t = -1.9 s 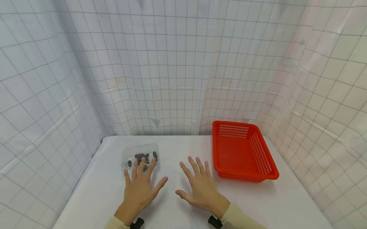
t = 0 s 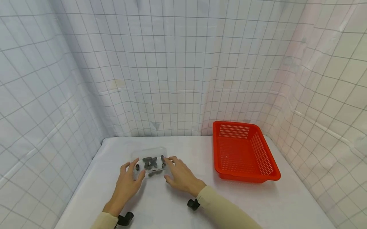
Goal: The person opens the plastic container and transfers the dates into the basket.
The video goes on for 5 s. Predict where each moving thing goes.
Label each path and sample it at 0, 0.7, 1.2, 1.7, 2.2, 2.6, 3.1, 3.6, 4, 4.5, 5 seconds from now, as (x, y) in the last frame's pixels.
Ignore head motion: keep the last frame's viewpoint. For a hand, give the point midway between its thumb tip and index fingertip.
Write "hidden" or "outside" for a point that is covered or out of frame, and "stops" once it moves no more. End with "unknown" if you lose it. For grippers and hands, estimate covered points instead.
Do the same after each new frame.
clear plastic clamshell container: (149, 163) (159, 166) (164, 171) (170, 175) (175, 179) (177, 179) (176, 179) (177, 177) (179, 179) stops
left hand: (136, 164) (143, 167) (147, 173) (151, 178) (156, 184) (156, 185) stops
right hand: (158, 166) (167, 170) (174, 175) (180, 180) (187, 183) (188, 183) (182, 182) (164, 189) (160, 192) stops

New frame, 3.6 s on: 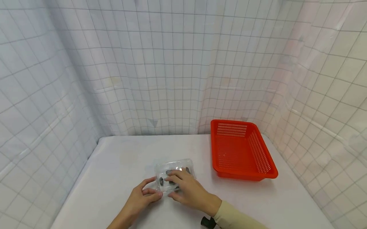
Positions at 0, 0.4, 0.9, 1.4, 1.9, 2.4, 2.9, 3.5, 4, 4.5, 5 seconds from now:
left hand: (154, 185) (155, 185) (154, 187) (154, 187) (155, 186) (152, 185) (153, 180) (155, 177) (156, 178) (158, 177) (161, 176)
right hand: (162, 187) (157, 191) (156, 193) (155, 192) (156, 178) (161, 178) (173, 179) (177, 165) (184, 148) (185, 156) (184, 163)

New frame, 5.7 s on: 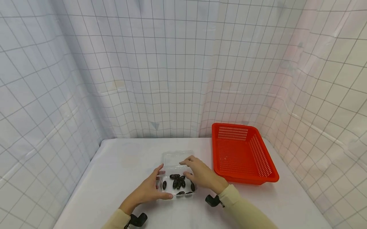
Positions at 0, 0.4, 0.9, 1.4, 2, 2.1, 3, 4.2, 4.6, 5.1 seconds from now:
dark brown date: (174, 176) (173, 177) (169, 182) (168, 188) (169, 182) (170, 180) (183, 167) (215, 145) (223, 145) (226, 146)
right hand: (176, 169) (170, 178) (164, 184) (163, 188) (164, 182) (165, 180) (178, 168) (209, 146) (216, 145) (221, 148)

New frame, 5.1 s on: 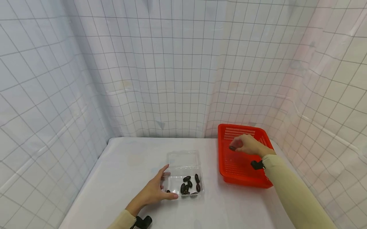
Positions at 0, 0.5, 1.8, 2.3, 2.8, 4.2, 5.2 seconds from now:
dark brown date: (232, 148) (232, 149) (228, 163) stops
dark brown date: (187, 179) (187, 179) (187, 179) (187, 179) (187, 179) (178, 185) (199, 163)
right hand: (227, 149) (227, 151) (216, 148) (200, 160) (185, 175) (173, 187) (194, 166)

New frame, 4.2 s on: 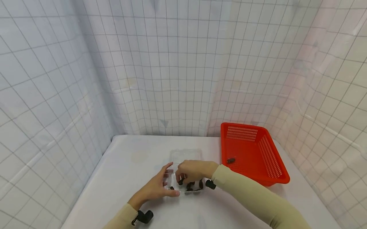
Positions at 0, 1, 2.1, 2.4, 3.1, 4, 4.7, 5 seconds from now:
dark brown date: (181, 182) (202, 160) (229, 150) (227, 152) hidden (231, 153) stops
dark brown date: hidden (189, 176) (189, 176) (189, 176) (189, 176) (189, 176) (183, 180) (182, 180)
right hand: (176, 184) (196, 163) (223, 152) (222, 153) (209, 145) (183, 178) (176, 181) (176, 181)

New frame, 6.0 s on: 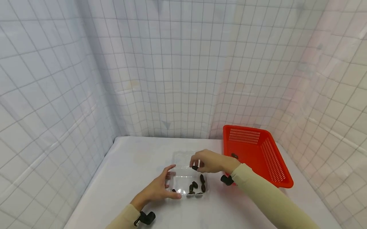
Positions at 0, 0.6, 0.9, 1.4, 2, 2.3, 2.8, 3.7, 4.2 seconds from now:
dark brown date: (195, 168) (216, 156) (220, 153) (230, 149) (233, 154) (233, 158) stops
right hand: (189, 169) (209, 158) (214, 154) (223, 150) (228, 155) (227, 154) (222, 147) (187, 174) (183, 187)

